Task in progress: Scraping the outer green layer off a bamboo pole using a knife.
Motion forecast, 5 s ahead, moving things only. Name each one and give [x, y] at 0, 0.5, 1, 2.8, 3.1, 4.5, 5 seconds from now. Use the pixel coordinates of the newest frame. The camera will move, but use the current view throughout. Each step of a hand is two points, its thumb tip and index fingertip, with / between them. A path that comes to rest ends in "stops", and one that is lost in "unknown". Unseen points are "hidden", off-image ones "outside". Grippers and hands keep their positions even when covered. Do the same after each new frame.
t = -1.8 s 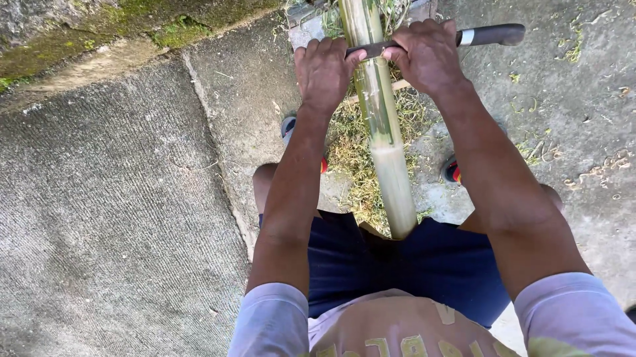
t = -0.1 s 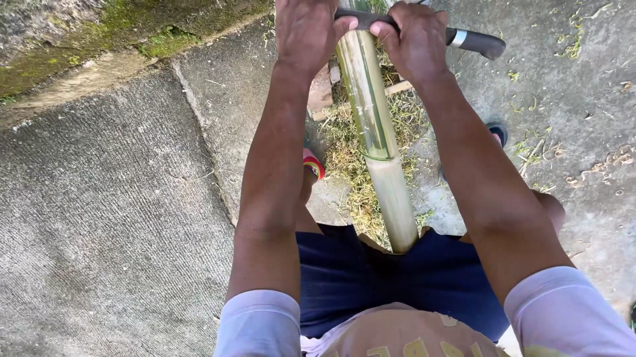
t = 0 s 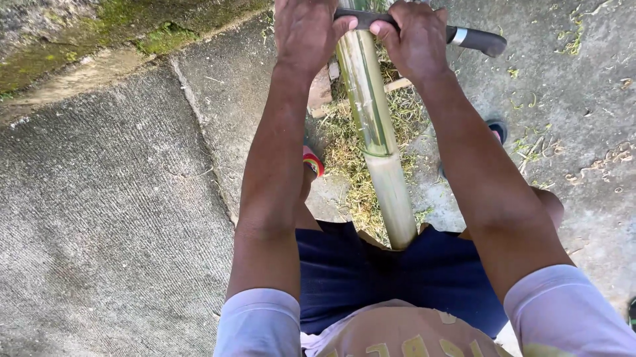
long knife with dark handle: [397, 23] [402, 50] [405, 101] [391, 9] [391, 22] [408, 150] [398, 102]
left hand: [357, 24]/outside [360, 55]/[336, 46] [364, 106]/[341, 99] unknown
right hand: [372, 28]/[392, 28] [371, 54]/[394, 51] [375, 104]/[397, 102] [366, 15]/outside [368, 30]/[378, 12] [382, 150]/[401, 149] unknown

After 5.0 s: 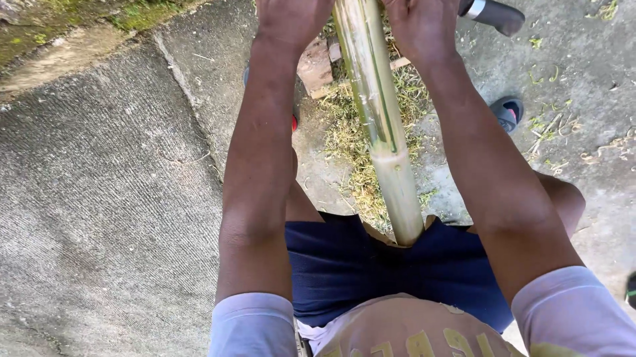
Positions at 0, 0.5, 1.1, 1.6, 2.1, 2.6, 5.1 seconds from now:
long knife with dark handle: [411, 66] [400, 13] [403, 66] [425, 154] [394, 21] [390, 22] [375, 40]

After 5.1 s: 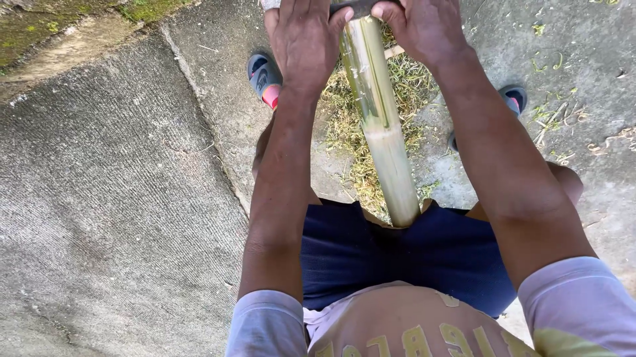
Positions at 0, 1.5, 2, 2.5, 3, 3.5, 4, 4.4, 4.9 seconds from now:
long knife with dark handle: [383, 4] [430, 124] [403, 18] [396, 10] [409, 32] [412, 65] [424, 117] [424, 100] [401, 27]
left hand: [351, 13]/[328, 1] [383, 136]/[362, 129] [358, 19]/[338, 12] unknown
right hand: [376, 8]/[393, 5] [401, 129]/[419, 126] [387, 24]/[395, 17] [376, 16]/[392, 10] [380, 44]/[398, 35] [382, 75]/[399, 67] [394, 126]/[411, 120] [394, 108]/[408, 105] [376, 38]/[383, 24]

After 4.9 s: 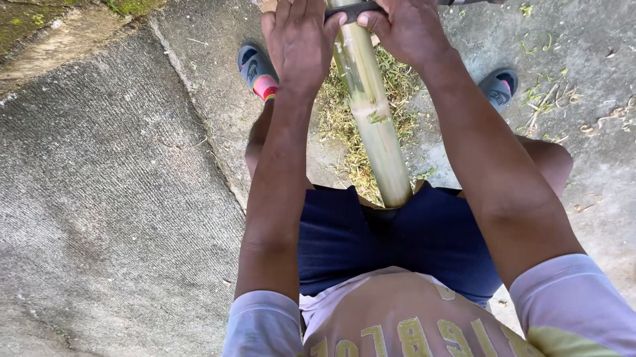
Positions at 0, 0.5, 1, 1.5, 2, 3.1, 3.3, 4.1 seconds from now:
long knife with dark handle: [388, 7] [401, 52] [408, 55] [417, 86] [407, 103] outside outside outside
left hand: [345, 17]/[322, 3] [353, 66]/[332, 61] [360, 68]/[337, 67] [376, 92]/[355, 86] [381, 94]/[363, 82] [363, 7]/outside unknown
right hand: [363, 20]/[370, 4] [365, 67]/[383, 61] [374, 71]/[391, 67] [388, 93]/[401, 92] [388, 101]/[401, 102] [379, 10]/[396, 9] unknown

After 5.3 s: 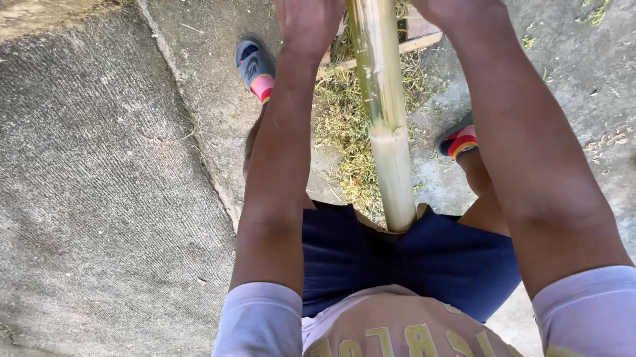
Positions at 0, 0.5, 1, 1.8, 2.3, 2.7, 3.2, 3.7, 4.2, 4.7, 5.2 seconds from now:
long knife with dark handle: hidden hidden [408, 34] [430, 47] [429, 37] [439, 120] [436, 99] [436, 93] [434, 93] [441, 90] [446, 89]

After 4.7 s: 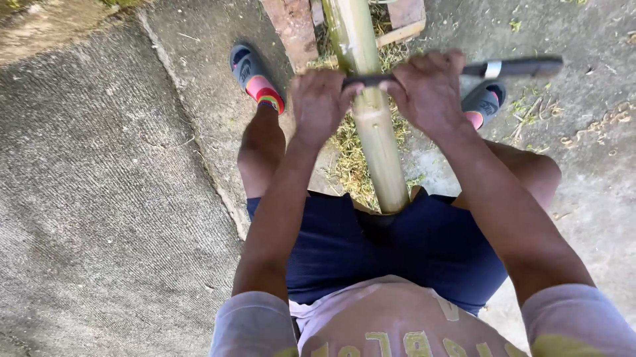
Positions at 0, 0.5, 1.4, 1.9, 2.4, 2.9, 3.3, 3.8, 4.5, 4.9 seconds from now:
long knife with dark handle: [422, 76] [427, 75] [436, 101] [435, 80] [420, 16] outside [427, 93] [421, 20] [428, 82] [416, 75]
left hand: [363, 88]/[342, 82] [366, 87]/[346, 84] [372, 115]/[352, 110] [365, 97]/[346, 91] [353, 35]/[330, 34] outside [361, 111]/[344, 111] [349, 40]/[329, 38] [357, 100]/[340, 97] [357, 83]/[336, 82]
right hand: [385, 88]/[399, 86] [387, 86]/[406, 86] [393, 110]/[411, 111] [382, 90]/[406, 95] [374, 27]/[392, 30] outside [382, 108]/[396, 105] [371, 38]/[390, 36] [381, 98]/[394, 93] [375, 83]/[390, 83]

